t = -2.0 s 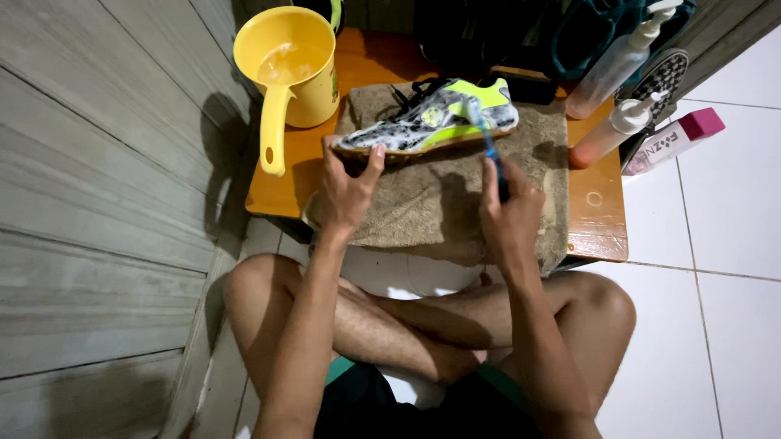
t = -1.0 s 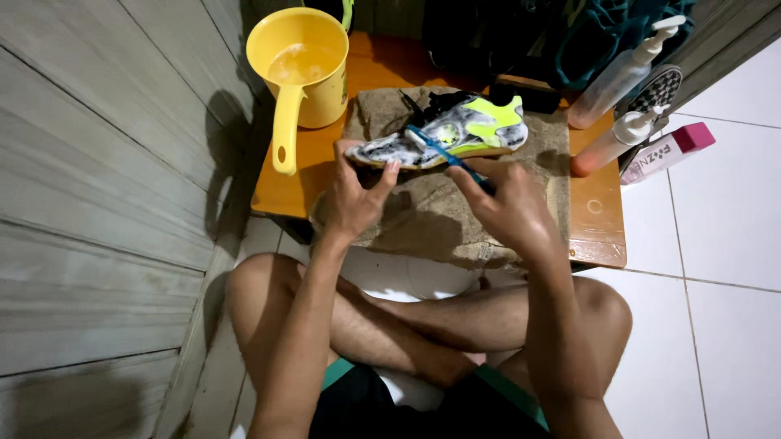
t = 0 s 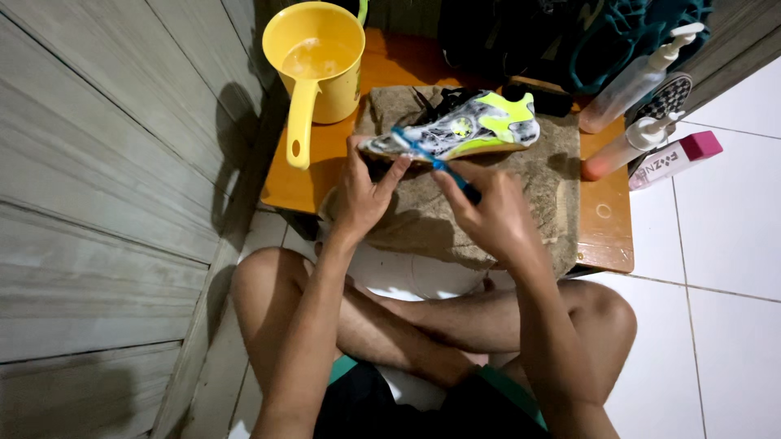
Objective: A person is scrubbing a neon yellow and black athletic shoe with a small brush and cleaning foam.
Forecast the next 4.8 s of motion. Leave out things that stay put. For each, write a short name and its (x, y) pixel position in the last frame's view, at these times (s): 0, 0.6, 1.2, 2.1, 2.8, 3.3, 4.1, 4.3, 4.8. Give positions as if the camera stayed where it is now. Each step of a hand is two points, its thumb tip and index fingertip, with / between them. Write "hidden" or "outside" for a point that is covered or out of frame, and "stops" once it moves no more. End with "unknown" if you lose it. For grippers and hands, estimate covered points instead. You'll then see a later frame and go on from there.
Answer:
blue toothbrush: (436, 162) (467, 179) (495, 166) (502, 160) (497, 160) (483, 170) (484, 165) (478, 151) (482, 161)
left hand: (409, 158)/(380, 145) (417, 144)/(383, 141) (413, 149)/(378, 142) stops
right hand: (438, 179)/(444, 174) (458, 197)/(458, 192) (476, 187)/(473, 181) (503, 174)/(491, 171) (495, 174)/(483, 171) (488, 180)/(483, 181) (472, 183)/(470, 178) (474, 165)/(470, 167) (478, 179)/(471, 181)

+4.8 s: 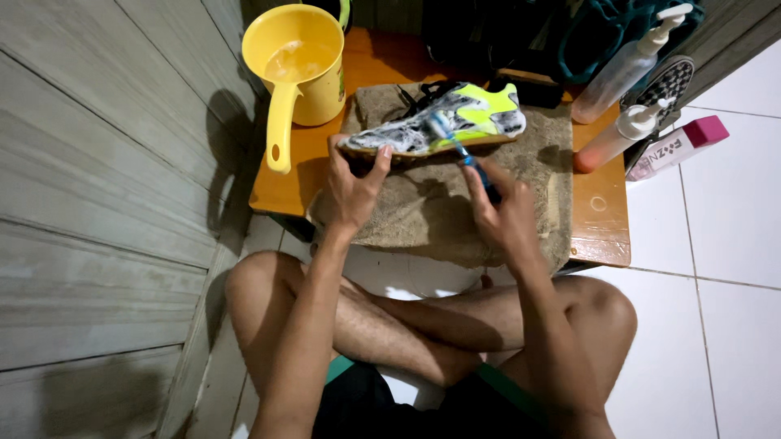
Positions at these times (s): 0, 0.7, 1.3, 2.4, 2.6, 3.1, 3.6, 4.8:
blue toothbrush: (466, 159) (451, 174) (466, 165) (471, 159) (467, 160) (451, 164) (442, 165) (448, 170)
right hand: (462, 177)/(458, 179) (459, 185)/(456, 181) (473, 172)/(465, 177) (470, 174)/(466, 169) (454, 184)/(454, 176) (443, 184)/(444, 176) (441, 182)/(441, 177) (436, 193)/(433, 186)

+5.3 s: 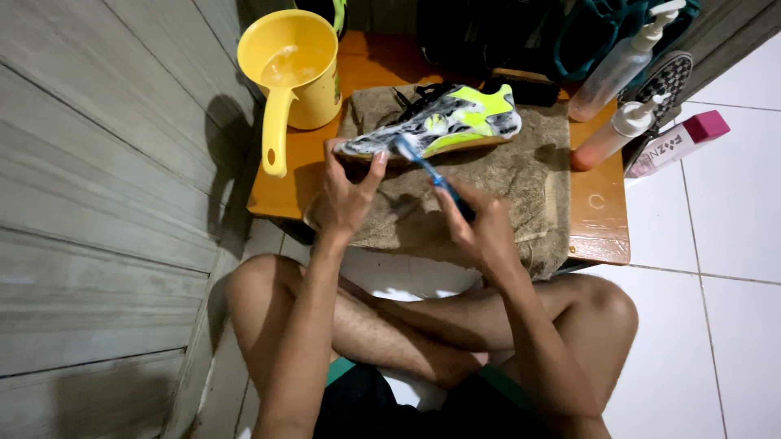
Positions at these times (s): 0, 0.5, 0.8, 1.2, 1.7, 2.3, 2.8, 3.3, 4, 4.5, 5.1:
blue toothbrush: (436, 178) (466, 158) (480, 155) (468, 163) (484, 154) (467, 163) (481, 163) (458, 169) (467, 151) (445, 169) (474, 159)
right hand: (439, 192)/(441, 180) (467, 173)/(464, 165) (476, 170)/(471, 162) (475, 172)/(471, 168) (482, 165)/(480, 175) (466, 176)/(463, 178) (479, 180)/(476, 174) (468, 178)/(461, 169) (455, 174)/(456, 169) (441, 187)/(440, 180) (472, 174)/(467, 169)

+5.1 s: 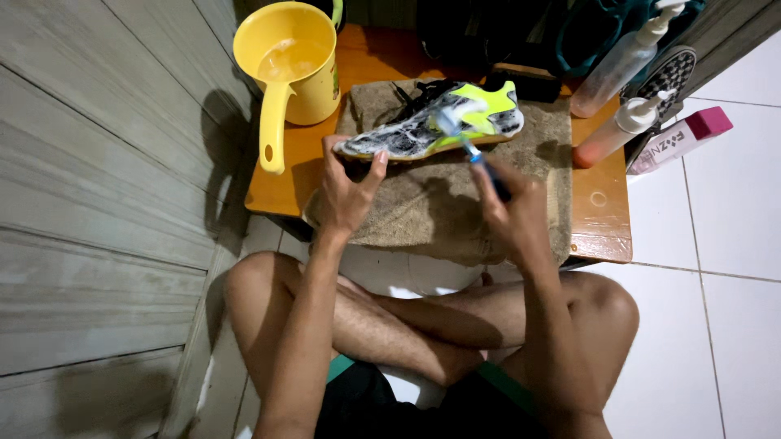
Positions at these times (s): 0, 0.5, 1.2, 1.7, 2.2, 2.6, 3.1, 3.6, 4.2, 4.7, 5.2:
blue toothbrush: (473, 155) (477, 154) (498, 144) (482, 151) (474, 156) (492, 144) (496, 150) (479, 152) (464, 155) stops
right hand: (472, 171)/(466, 165) (481, 163)/(473, 163) (486, 164)/(476, 165) (477, 167)/(472, 160) (482, 166)/(470, 168) (483, 160)/(474, 158) (490, 168)/(485, 166) (470, 172)/(464, 169) (465, 168)/(458, 163) (454, 172)/(453, 165) (455, 177)/(450, 174)

